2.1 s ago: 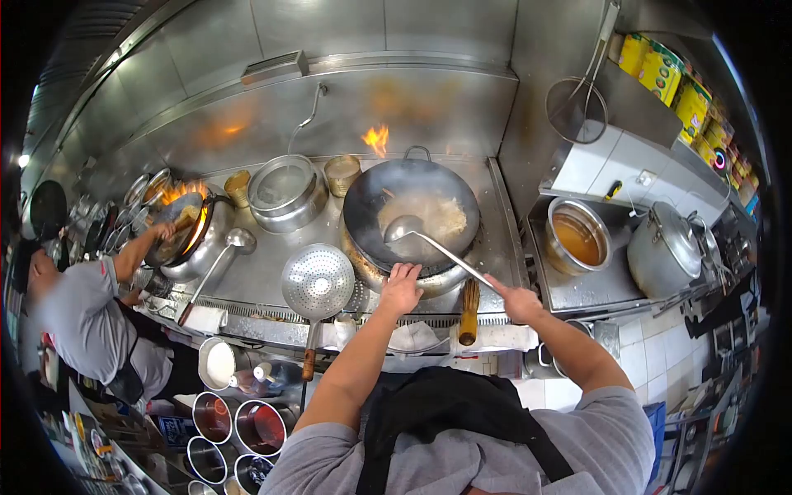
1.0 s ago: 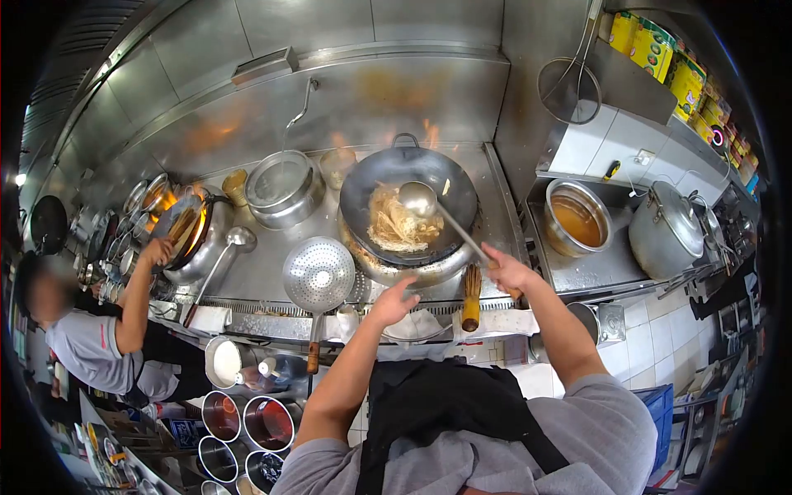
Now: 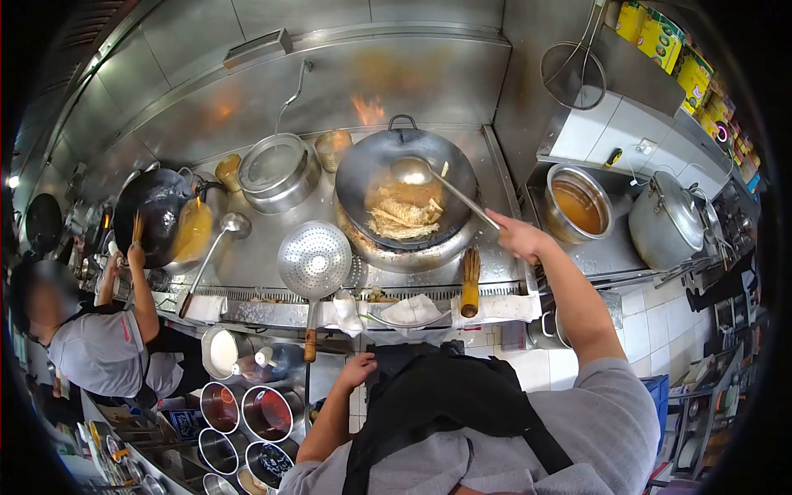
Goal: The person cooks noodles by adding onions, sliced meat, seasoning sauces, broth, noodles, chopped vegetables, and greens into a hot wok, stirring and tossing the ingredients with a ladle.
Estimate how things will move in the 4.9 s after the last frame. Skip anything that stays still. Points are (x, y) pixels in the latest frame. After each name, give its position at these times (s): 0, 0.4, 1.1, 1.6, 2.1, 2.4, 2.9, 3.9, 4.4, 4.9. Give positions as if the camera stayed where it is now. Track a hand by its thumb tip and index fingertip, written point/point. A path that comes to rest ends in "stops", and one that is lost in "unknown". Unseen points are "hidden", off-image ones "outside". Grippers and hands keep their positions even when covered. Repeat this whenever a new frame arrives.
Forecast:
long steel ladle with wooden grip: (460, 197) (461, 197) (478, 209) (465, 211) (459, 197) (462, 202) (457, 203) (446, 208) (453, 222) (433, 221)
sliced meat and onions: (405, 213) (407, 207) (416, 217) (417, 208) (413, 182) (414, 191) (404, 196) (404, 196) (399, 201) (404, 205)
left hand: (377, 365)/(374, 357) (375, 349)/(371, 340) (373, 339)/(369, 329) (378, 334)/(378, 324) (428, 242)/(425, 232) (426, 244)/(424, 243) (389, 335)/(391, 320) (371, 366)/(377, 354) (361, 384)/(368, 374) (349, 379)/(356, 366)
right hand: (504, 246)/(490, 212) (505, 230)/(487, 203) (560, 256)/(532, 221) (535, 260)/(507, 231) (512, 262)/(492, 230) (490, 258)/(483, 226) (474, 249)/(473, 219) (453, 258)/(458, 224) (470, 273)/(466, 237) (450, 276)/(450, 237)

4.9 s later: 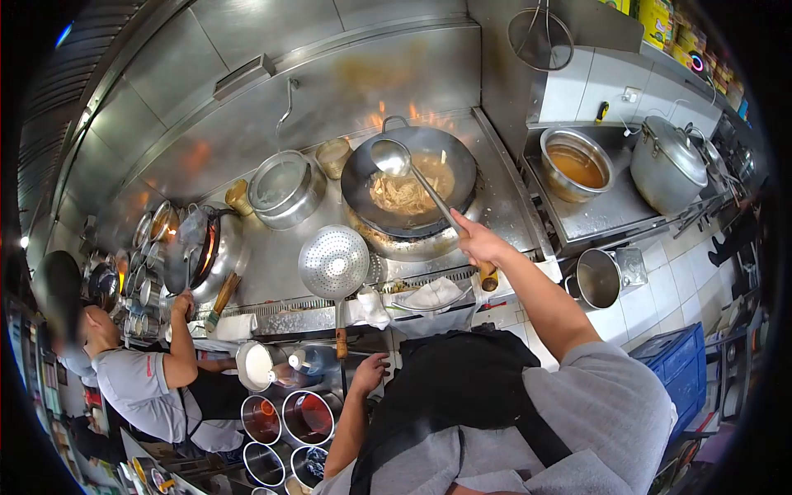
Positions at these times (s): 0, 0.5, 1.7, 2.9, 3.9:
long steel ladle with wooden grip: (436, 199) (456, 208) (449, 169) (419, 176) (468, 192)
left hand: (383, 369)/(389, 356) (383, 389)/(386, 378) (387, 392)/(392, 381) (392, 396)/(396, 387) (411, 389)/(407, 381)
right hand: (461, 248)/(454, 212) (482, 250)/(473, 223) (465, 214)/(461, 183) (472, 219)/(447, 191) (520, 235)/(504, 207)

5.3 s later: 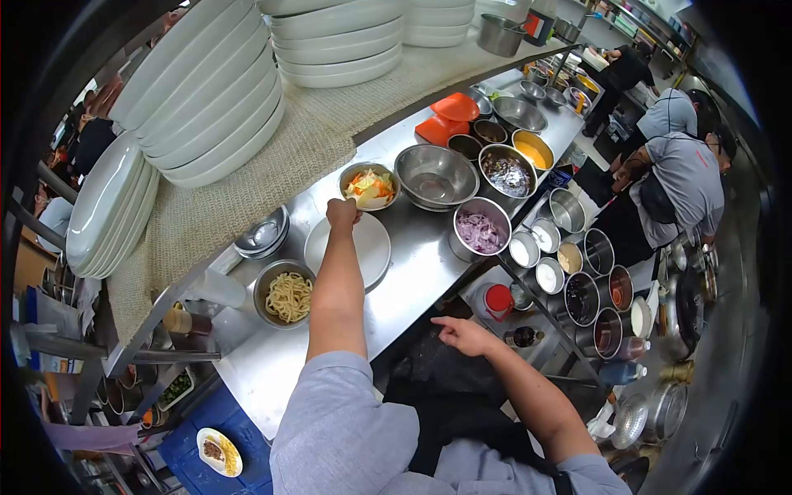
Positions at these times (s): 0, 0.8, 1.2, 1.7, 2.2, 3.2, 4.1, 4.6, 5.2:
steel vegetable bowl: (369, 187) (341, 280) (470, 274) (632, 438) outside (640, 471) outside outside (670, 478)
steel noodle bowl: (286, 295) (285, 294) (291, 310) (568, 345) (625, 443) (635, 421) stops
chopped cabbage and carrots: (369, 188) (346, 278) (459, 274) (622, 433) outside (626, 466) outside stops
yellow noodles: (288, 297) (287, 297) (293, 312) (568, 346) (623, 443) (633, 421) stops
left hand: (351, 199)/(352, 207) (256, 307)/(241, 304) (275, 329)/(277, 323) (561, 350)/(569, 338) (623, 449)/(628, 441) (638, 458)/(637, 460) (628, 491)/(644, 488) (643, 489)/(657, 493) (664, 472)/(681, 469)
right hand: (443, 337)/(433, 318) (369, 292)/(362, 273) (484, 300)/(478, 279) (613, 453)/(616, 445) outside outside outside outside outside

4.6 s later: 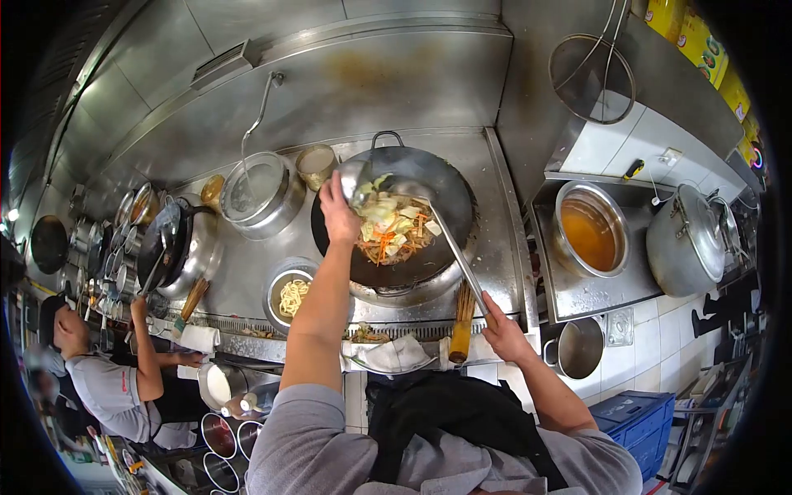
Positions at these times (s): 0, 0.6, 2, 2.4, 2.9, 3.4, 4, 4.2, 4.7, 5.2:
long steel ladle with wooden grip: (454, 247) (440, 242) (467, 226) (485, 213) (439, 261) (433, 280) (466, 229) (448, 244) (433, 257) (443, 251)
steel vegetable bowl: (350, 184) (300, 185) (247, 356) (249, 354) stops
steel noodle bowl: (291, 296) (291, 296) (291, 296) (290, 300) (267, 287) (337, 181) (278, 247) (256, 261) (284, 305) (279, 302)
yellow noodles: (293, 297) (293, 297) (293, 297) (296, 301) (276, 287) (386, 210) (384, 225) stops
left hand: (348, 207)/(337, 171) (301, 209)/(275, 176) (262, 363)/(270, 365) (286, 321)/(281, 322) (265, 306)/(258, 302) (331, 207)/(318, 166) (287, 267)/(258, 246) (270, 280)/(247, 262) (296, 313)/(288, 312) (238, 353)/(225, 349)
right hand: (486, 327)/(490, 289) (471, 329)/(471, 287) (482, 333)/(486, 287) (465, 325)/(482, 279) (456, 345)/(459, 303) (451, 336)/(447, 306) (471, 311)/(480, 271) (469, 334)/(474, 288) (449, 342)/(452, 300) (453, 341)/(457, 295)

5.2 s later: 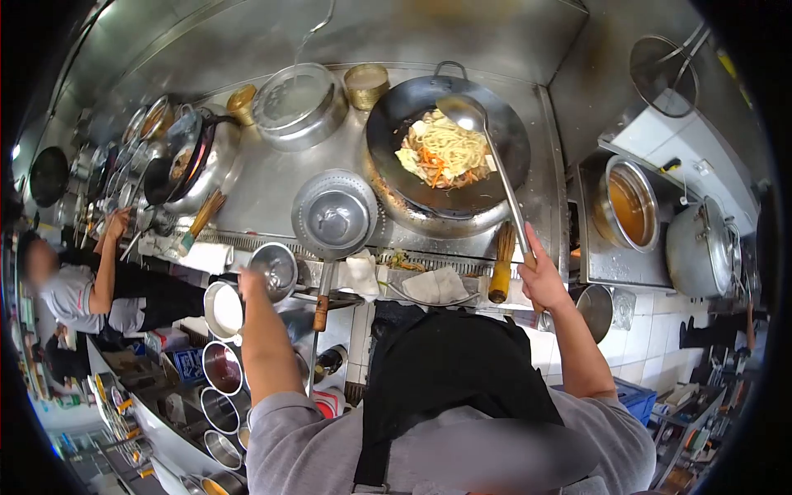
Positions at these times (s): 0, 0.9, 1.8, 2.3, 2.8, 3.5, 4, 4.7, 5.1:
long steel ladle with wooden grip: (506, 186) (481, 212) (475, 216) (510, 223) (545, 188) (474, 155) (482, 158) (507, 189) (559, 234)
steel vegetable bowl: (272, 272) (320, 222) (330, 213) stops
yellow noodles: (452, 146) (452, 146) (452, 146) (452, 146) (452, 142) (452, 147) (468, 148) (456, 157) (454, 158)
left hand: (256, 273)/(240, 267) (293, 234)/(288, 226) (461, 245)/(468, 215) (468, 222)/(464, 214) (467, 216)/(462, 216) stops
right hand: (521, 272)/(530, 227) (514, 311)/(516, 264) (523, 305)/(518, 260) (554, 309)/(549, 265) (570, 269)/(573, 228) (504, 225)/(499, 187) (541, 218)/(521, 187) (517, 263)/(527, 225) (540, 317)/(563, 285)

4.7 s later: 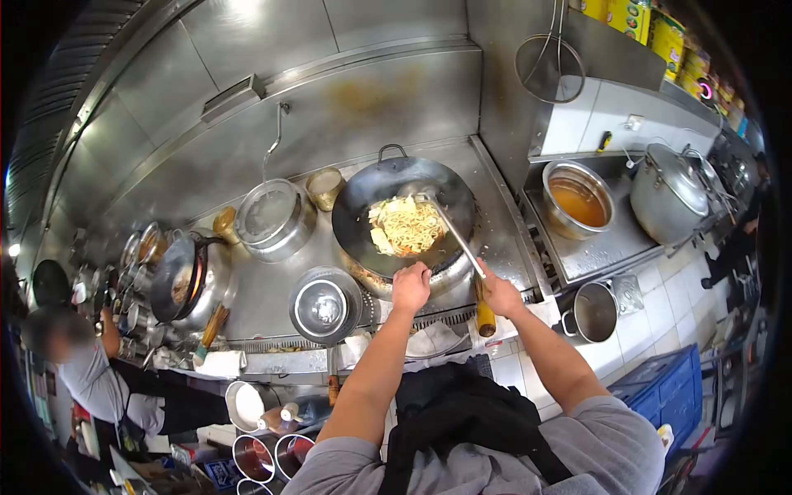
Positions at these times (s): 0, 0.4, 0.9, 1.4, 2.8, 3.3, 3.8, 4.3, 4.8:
black wok: (403, 218) (401, 223) (429, 213) stops
long steel ladle with wooden grip: (457, 235) (514, 253) (539, 281) (527, 298) stops
yellow noodles: (407, 225) (402, 232) (454, 217) stops
left hand: (428, 272)/(424, 274) (429, 272)/(423, 273) (441, 265)/(427, 270) (436, 251)/(423, 260) stops
right hand: (485, 292)/(481, 257) (524, 329)/(532, 292) (553, 332)/(552, 313) (499, 342)/(499, 342) (504, 346)/(502, 341) stops

